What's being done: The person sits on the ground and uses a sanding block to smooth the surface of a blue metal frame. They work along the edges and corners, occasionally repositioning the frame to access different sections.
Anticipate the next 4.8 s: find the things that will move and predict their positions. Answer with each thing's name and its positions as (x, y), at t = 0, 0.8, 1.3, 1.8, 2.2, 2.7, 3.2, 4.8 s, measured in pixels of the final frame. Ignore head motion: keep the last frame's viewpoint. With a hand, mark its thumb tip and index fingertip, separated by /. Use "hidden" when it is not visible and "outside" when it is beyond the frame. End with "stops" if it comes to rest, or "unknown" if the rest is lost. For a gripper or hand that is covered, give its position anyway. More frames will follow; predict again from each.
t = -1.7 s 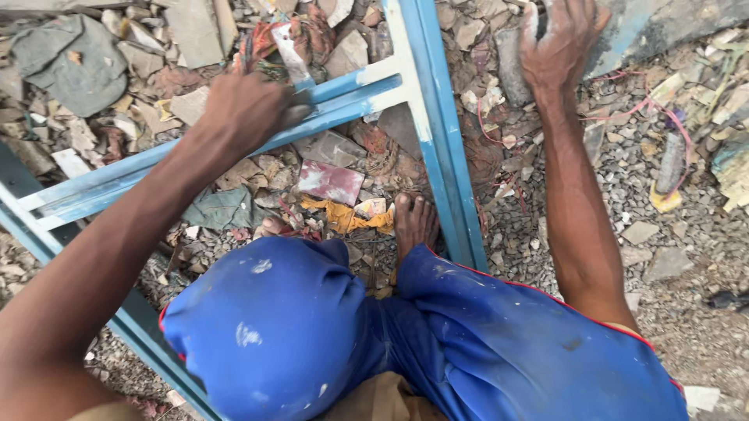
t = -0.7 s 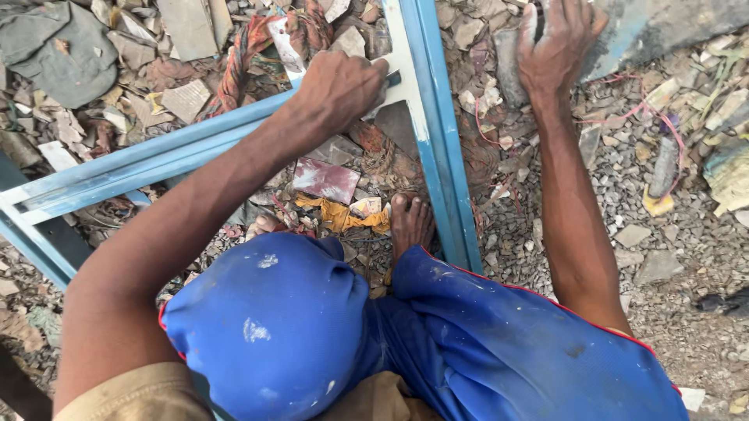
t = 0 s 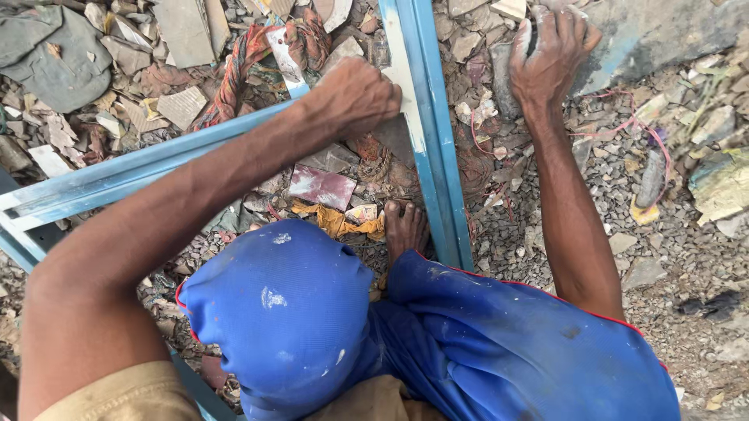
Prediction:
thin metal scraper blade: (377, 78) (378, 62) (290, 89) (275, 79) (293, 107) (418, 211) (388, 162) (432, 137)
left hand: (385, 91)/(359, 96) (380, 82)/(361, 81) (300, 92)/(279, 82) (266, 95)/(266, 77) (311, 123)/(297, 105) (407, 195)/(406, 183) (371, 150)/(367, 154) (398, 52)/(404, 11)
right hand: (529, 22)/(538, 4) (532, 17)/outside (523, 12)/outside unknown

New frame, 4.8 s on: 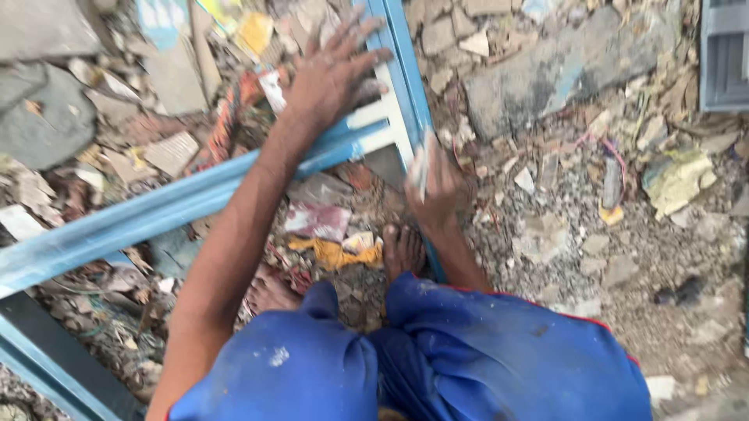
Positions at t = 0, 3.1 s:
thin metal scraper blade: (423, 167) (403, 101)
left hand: (383, 93)/(385, 58) (323, 179)/(315, 115)
right hand: (417, 141)/(428, 117) (406, 105)/(400, 79)

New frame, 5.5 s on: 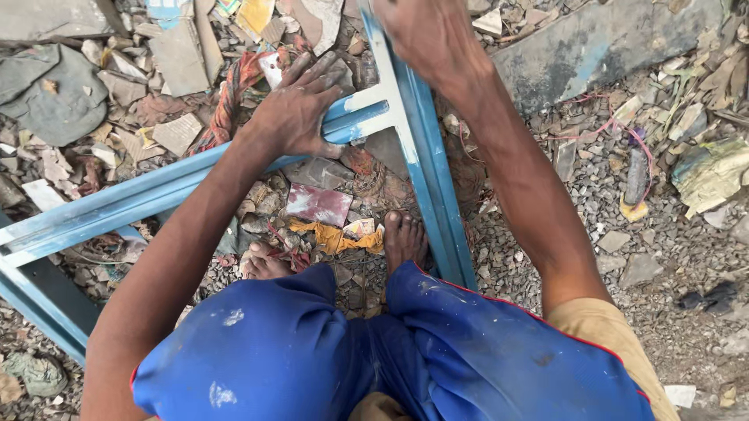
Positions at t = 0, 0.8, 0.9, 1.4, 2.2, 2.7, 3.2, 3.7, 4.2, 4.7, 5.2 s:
thin metal scraper blade: hidden (409, 88) (428, 175) (407, 22) (464, 201) (493, 235) (453, 151) (439, 172) (413, 89) outside outside
left hand: (340, 158)/(341, 88) (342, 160)/(349, 86) (339, 160)/(347, 88) (340, 157)/(346, 86) (351, 163)/(353, 50) (409, 203)/(431, 153) (383, 145)/(379, 34) (365, 151)/(350, 88) (365, 145)/(354, 89) (384, 143)/(353, 89) (333, 158)/(319, 99)

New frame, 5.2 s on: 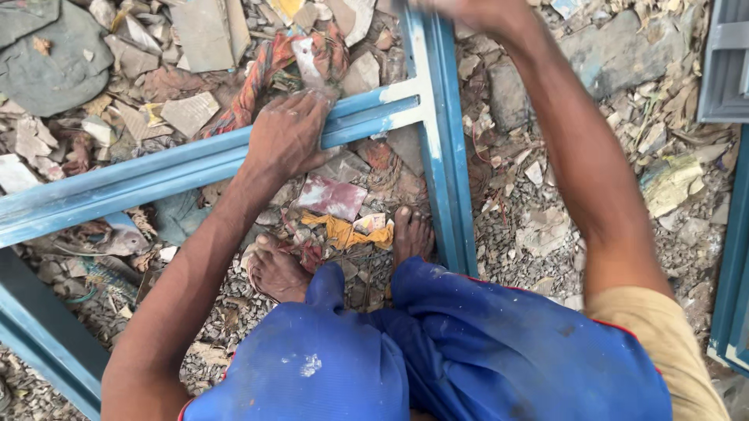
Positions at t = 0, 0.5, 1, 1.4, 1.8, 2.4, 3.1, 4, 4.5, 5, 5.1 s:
thin metal scraper blade: (424, 6) (291, 108) (296, 103) (310, 107) (358, 100) (317, 118) (430, 5) (448, 140) (426, 167) (315, 168) (386, 136)
left hand: (339, 154)/(331, 93) (301, 167)/(235, 109) (171, 138)/(125, 104) (165, 137)/(134, 113) (182, 146)/(148, 117) (173, 146)/(143, 122) (175, 144)/(148, 127) (162, 136)/(154, 141) (163, 136)/(157, 137) (149, 135)/(151, 136) (150, 136)/(150, 140)
right hand: (413, 41)/(409, 10) (303, 114)/(286, 97) (323, 107)/(317, 96) (342, 110)/(338, 102) (361, 98)/(358, 85) (345, 109)/(339, 94) (423, 23)/(437, 8) (444, 143)/(447, 141) (408, 150)/(403, 144) (315, 163)/(314, 153) (372, 128)/(371, 119)

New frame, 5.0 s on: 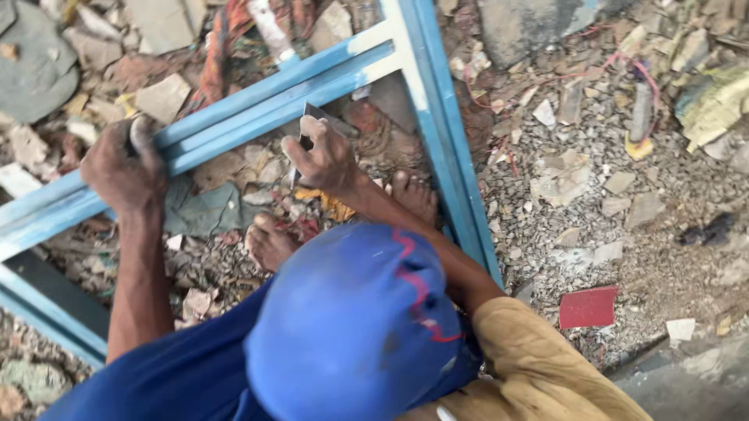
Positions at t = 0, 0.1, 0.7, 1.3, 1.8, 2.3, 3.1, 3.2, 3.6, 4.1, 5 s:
thin metal scraper blade: (304, 140) (378, 97) (380, 101) (387, 126) (333, 151) (383, 131) (399, 112) (394, 110) (394, 111) (408, 112) (413, 113)
right hand: (303, 134)/(301, 124) (362, 90)/(359, 80) (373, 91)/(371, 82) (367, 128)/(380, 130) (340, 128)/(341, 131) (380, 134)/(380, 123) (387, 112)/(388, 97) (386, 114)/(386, 99) (385, 107)/(386, 94) (394, 117)/(397, 94) (405, 106)/(404, 93)

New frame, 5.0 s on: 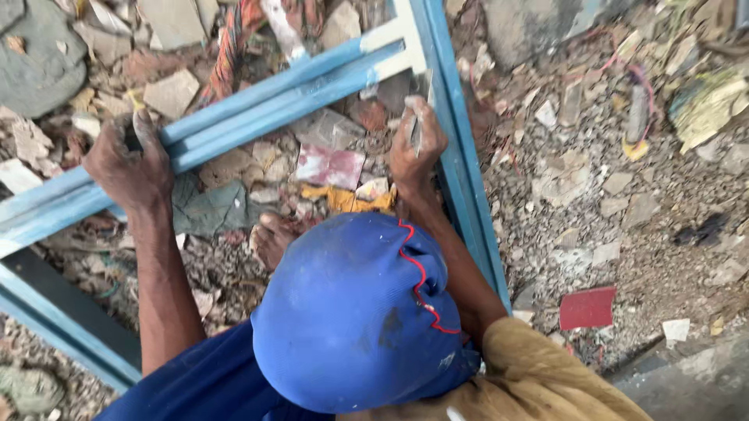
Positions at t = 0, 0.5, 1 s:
thin metal scraper blade: (419, 111) (438, 98) (510, 64)
left hand: (140, 121)/(140, 130) (143, 122)/(144, 123) (323, 184)/(329, 158)
right hand: (410, 105)/(410, 92) (428, 96)/(433, 75) (425, 165)/(432, 96)

